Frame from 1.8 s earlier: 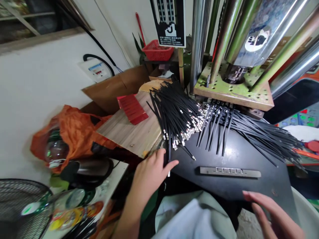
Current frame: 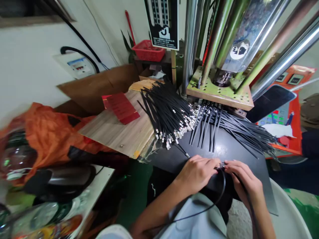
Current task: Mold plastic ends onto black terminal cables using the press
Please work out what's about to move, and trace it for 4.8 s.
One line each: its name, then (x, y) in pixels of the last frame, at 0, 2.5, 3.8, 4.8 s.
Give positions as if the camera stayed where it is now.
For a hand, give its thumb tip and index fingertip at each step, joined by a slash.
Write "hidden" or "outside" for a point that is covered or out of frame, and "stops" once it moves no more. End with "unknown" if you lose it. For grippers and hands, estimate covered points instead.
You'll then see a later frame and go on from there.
slotted metal jig bar: (222, 165) (203, 173) (213, 170) (213, 171)
small bunch of black terminal cables: (223, 189) (179, 165) (211, 197) (208, 193)
left hand: (216, 168)/(219, 166) (189, 185)/(195, 182) (200, 173)/(202, 180) (189, 172)/(199, 175)
right hand: (232, 172)/(226, 172) (187, 189)/(183, 166) (222, 176)/(218, 176) (262, 227)/(251, 228)

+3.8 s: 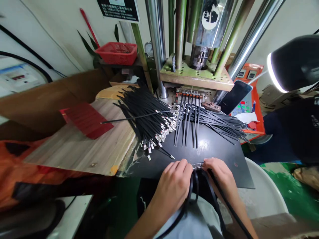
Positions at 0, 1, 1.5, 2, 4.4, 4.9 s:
large bundle of molded black cables: (222, 124) (222, 124) (222, 124) (216, 119) hidden hidden
small bunch of black terminal cables: (199, 193) (196, 190) (189, 181) stops
left hand: (186, 172)/(189, 179) (176, 174)/(185, 174) (168, 167)/(174, 161) (157, 130)/(160, 131) unknown
right hand: (207, 169)/(203, 170) (242, 204)/(233, 208) (227, 154)/(222, 142) (209, 128)/(216, 109) unknown

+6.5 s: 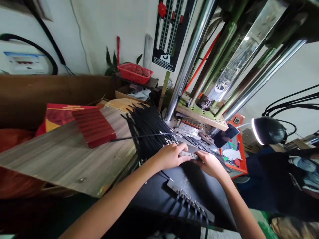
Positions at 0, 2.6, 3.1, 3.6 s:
slotted metal jig bar: (190, 201) hidden (197, 131) (196, 130)
slotted metal jig bar: (189, 153) (196, 170) (196, 170) (191, 176)
small bunch of black terminal cables: (185, 216) hidden (188, 153) (188, 155)

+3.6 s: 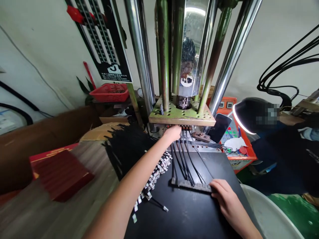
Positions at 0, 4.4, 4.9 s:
slotted metal jig bar: (185, 132) (180, 143) (180, 143)
slotted metal jig bar: (193, 186) (194, 233) (194, 233)
small bunch of black terminal cables: hidden (119, 192) (156, 212)
left hand: (182, 136)/(180, 132) (124, 184)/(124, 188) (161, 205)/(158, 194)

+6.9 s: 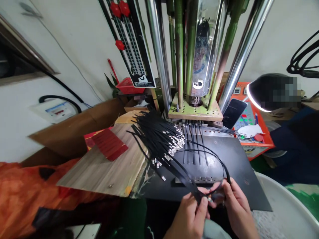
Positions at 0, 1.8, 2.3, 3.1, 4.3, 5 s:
small bunch of black terminal cables: (194, 187) (251, 220) (201, 214) (200, 200) (203, 217) (200, 209)
right hand: (222, 184)/(214, 187) (234, 201)/(233, 208) (213, 183)/(208, 185) (210, 187)/(205, 184) (215, 182)/(212, 182) (217, 182)/(210, 181)

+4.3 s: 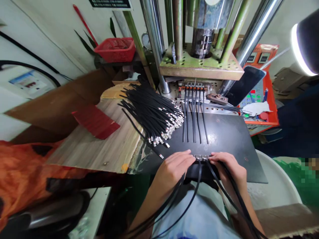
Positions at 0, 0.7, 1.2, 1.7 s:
small bunch of black terminal cables: (200, 193) (198, 184) (200, 182) (200, 182)
left hand: (190, 165)/(197, 162) (187, 161)/(192, 161) (187, 162)/(190, 164) (187, 161)/(190, 164)

